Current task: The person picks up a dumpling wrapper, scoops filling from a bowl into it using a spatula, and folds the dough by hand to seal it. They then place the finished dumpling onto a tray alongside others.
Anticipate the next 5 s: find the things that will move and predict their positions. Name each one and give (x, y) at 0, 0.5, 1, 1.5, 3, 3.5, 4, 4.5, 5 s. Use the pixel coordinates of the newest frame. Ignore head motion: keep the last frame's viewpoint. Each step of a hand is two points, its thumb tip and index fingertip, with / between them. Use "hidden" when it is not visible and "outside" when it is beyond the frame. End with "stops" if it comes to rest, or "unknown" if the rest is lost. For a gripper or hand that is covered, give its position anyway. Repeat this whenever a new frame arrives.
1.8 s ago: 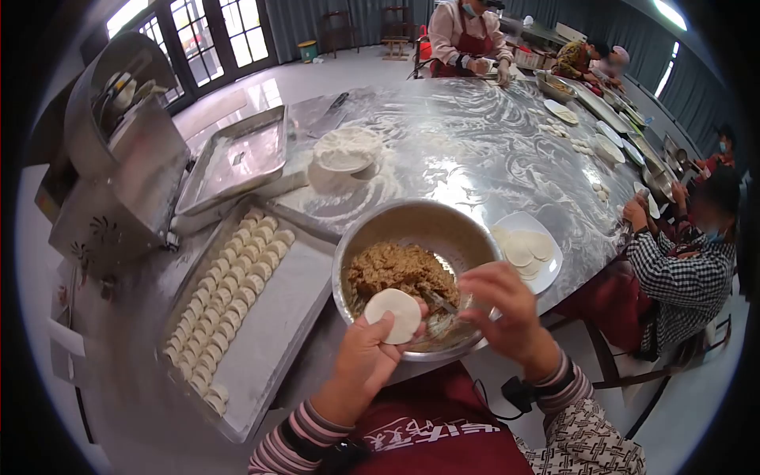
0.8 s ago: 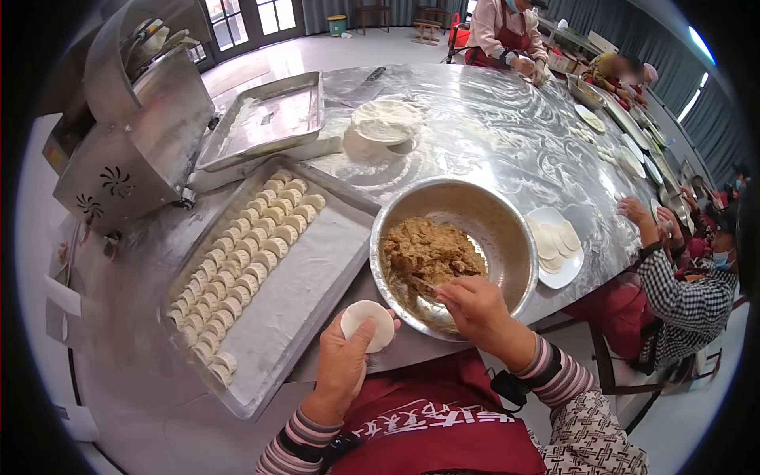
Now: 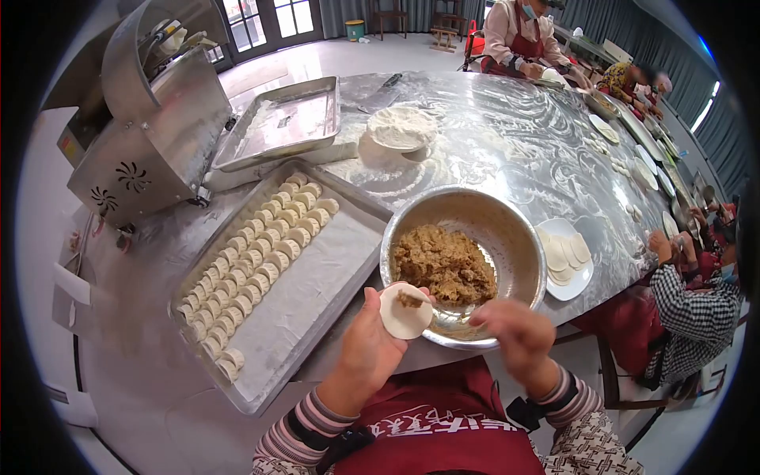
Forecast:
round white dumpling wrapper: (405, 311) (383, 302) (363, 319) (389, 312) (414, 318) (413, 317) (434, 324) (443, 345) (437, 341)
flat metal spatula: (442, 308) (455, 305) (445, 308) (459, 296) (478, 304) (509, 275) (500, 289) (491, 303) (491, 303)
left hand: (367, 285)/(413, 285) (345, 283)/(389, 275) (324, 301)/(361, 293) (353, 288)/(392, 284) (376, 287)/(428, 289) (377, 288)/(426, 291) (395, 290)/(446, 296) (472, 361)/(468, 326) (444, 351)/(436, 303)
right hand: (485, 329)/(484, 320) (483, 319)/(484, 308) (465, 308)/(463, 306) (509, 288)/(494, 287) (527, 282)/(516, 287) (545, 270)/(539, 272) (479, 337)/(478, 319) (452, 341)/(460, 325) (449, 349)/(443, 331)

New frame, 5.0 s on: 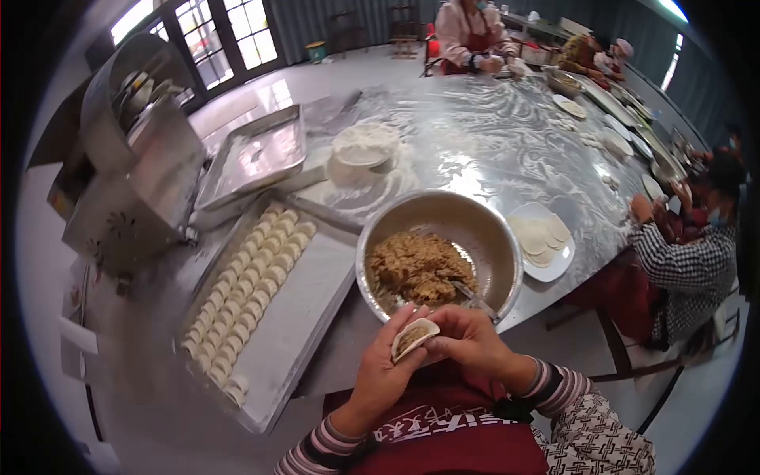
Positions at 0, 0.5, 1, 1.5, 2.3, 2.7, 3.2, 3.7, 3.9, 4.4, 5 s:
round white dumpling wrapper: (414, 338) (405, 340) (407, 336) (408, 337) (410, 335) (404, 333) (412, 333) (401, 329) (410, 331) (402, 330) (398, 331)
left hand: (421, 346)/(407, 303) (416, 343)/(411, 319) (419, 342)/(414, 320) (415, 343)/(414, 320) (408, 340)/(408, 318) (407, 339)/(400, 317) (406, 340)/(410, 320) (401, 337)/(395, 311) (400, 337)/(403, 313) (413, 342)/(405, 307) (412, 341)/(403, 307)
right hand: (426, 344)/(420, 328) (427, 343)/(425, 327) (427, 335)/(427, 326) (423, 335)/(423, 326) (424, 335)/(424, 323) (424, 337)/(426, 327) (423, 336)/(426, 325) (414, 335)/(416, 321) (421, 335)/(422, 324) (416, 336)/(418, 326) (411, 336)/(413, 328)

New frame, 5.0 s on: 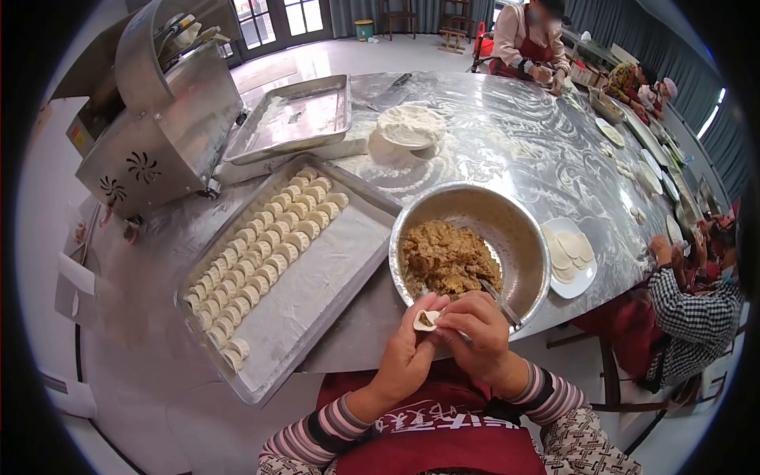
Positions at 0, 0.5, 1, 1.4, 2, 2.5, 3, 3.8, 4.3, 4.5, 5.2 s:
round white dumpling wrapper: (427, 321) (422, 322) (435, 330) stops
flat metal spatula: (499, 300) (498, 299) (500, 286) (497, 278) (483, 328) (476, 322) (502, 273) (503, 293) stops
left hand: (438, 333)/(435, 296) (431, 330)/(432, 300) (442, 337)/(448, 311) (443, 335)/(451, 309) (437, 332)/(440, 307) (436, 330)/(438, 305) (437, 329)/(441, 306) (441, 337)/(450, 308) (433, 342)/(443, 304) stops
right hand: (440, 327)/(447, 320) (503, 321)/(516, 289) (527, 309)/(521, 297) (507, 281)/(506, 276) (525, 335)/(520, 326) (520, 317)/(511, 316) (544, 274)/(534, 270) (450, 344)/(461, 318) (446, 335)/(450, 325) stops

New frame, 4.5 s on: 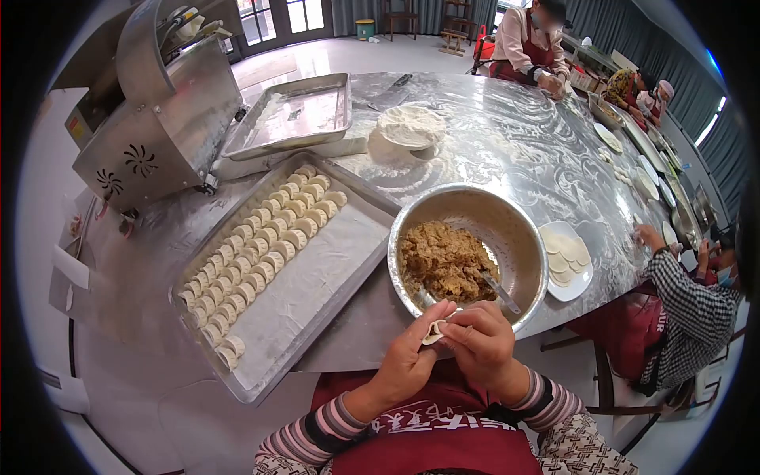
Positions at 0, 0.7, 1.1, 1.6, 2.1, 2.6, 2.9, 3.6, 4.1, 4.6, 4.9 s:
left hand: (432, 345)/(444, 302) (440, 345)/(442, 302) (439, 344)/(433, 297) (441, 352)/(457, 329) (442, 351)/(452, 336) (442, 338)/(446, 311) (441, 336)/(440, 309) (434, 334)/(439, 296) (441, 331)/(443, 296) (450, 326)/(447, 295) (452, 330)/(449, 295)
right hand: (445, 339)/(447, 326) (445, 337)/(450, 322) (445, 337)/(450, 329) (432, 358)/(419, 326) (421, 351)/(418, 340) (430, 343)/(421, 321) (428, 339)/(420, 328) (431, 334)/(428, 311) (438, 327)/(440, 304) (442, 321)/(444, 302) (444, 322)/(446, 306)

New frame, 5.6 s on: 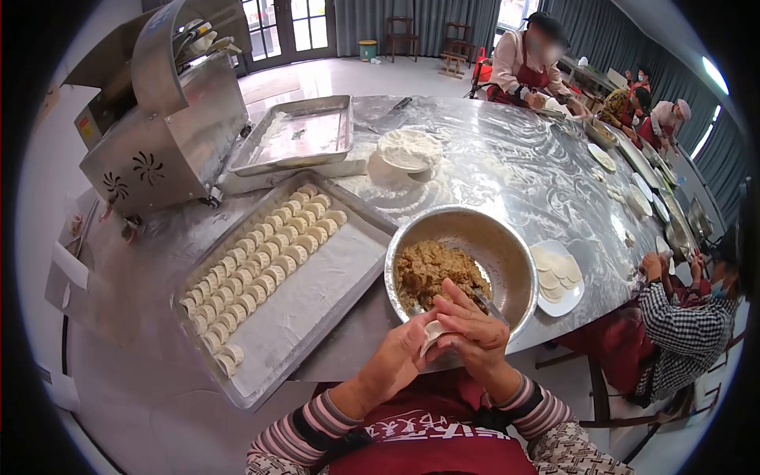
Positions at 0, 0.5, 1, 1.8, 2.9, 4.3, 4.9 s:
round white dumpling wrapper: (435, 336) (432, 342) (425, 349) hidden (400, 340) (255, 388) (246, 341)
left hand: (415, 324)/(445, 309) (408, 315)/(449, 319) (402, 312)/(447, 314) (398, 296)/(447, 306) (368, 320)/(412, 320) (220, 372)/(261, 359) (244, 413)/(272, 398)
right hand: (440, 337)/(436, 322) (438, 342)/(432, 333) (428, 354)/(422, 345) (420, 364)/(419, 359) (397, 351)/(386, 329) (267, 391)/(245, 377) (240, 339)/(244, 332)

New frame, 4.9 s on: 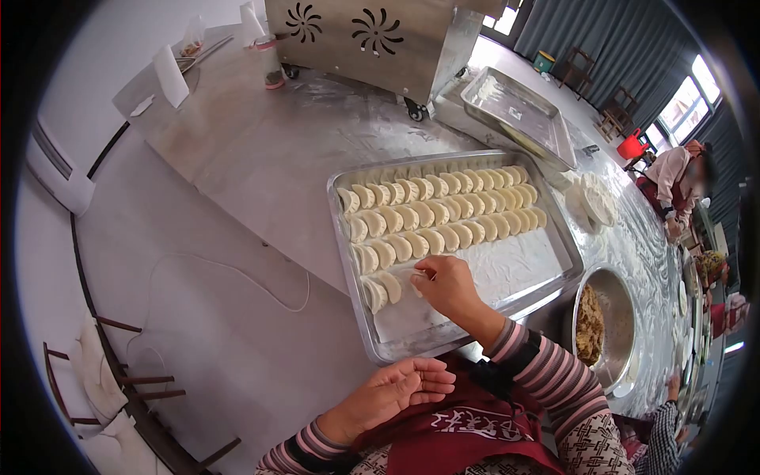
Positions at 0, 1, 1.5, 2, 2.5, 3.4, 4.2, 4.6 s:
flat metal spatula: (605, 367) (605, 367) (605, 367) (605, 367) (605, 367) hidden (624, 352) (592, 308)
round white dumpling wrapper: hidden hidden hidden hidden (629, 346) (608, 340) (568, 347) (559, 348)
left hand: (416, 376)/(442, 365) (455, 387)/(470, 373) (584, 393)/(588, 377) (600, 372)/(596, 366) (600, 372)/(597, 366) (601, 333)/(601, 331) (575, 339)/(571, 335) (565, 340)/(564, 335)
right hand: (416, 278)/(419, 271) (497, 323)/(499, 307) (608, 395)/(612, 386) (616, 401)/(618, 396) (621, 352)/(625, 350) (609, 369)/(623, 354) (628, 360)/(636, 352) (596, 340)/(598, 325)

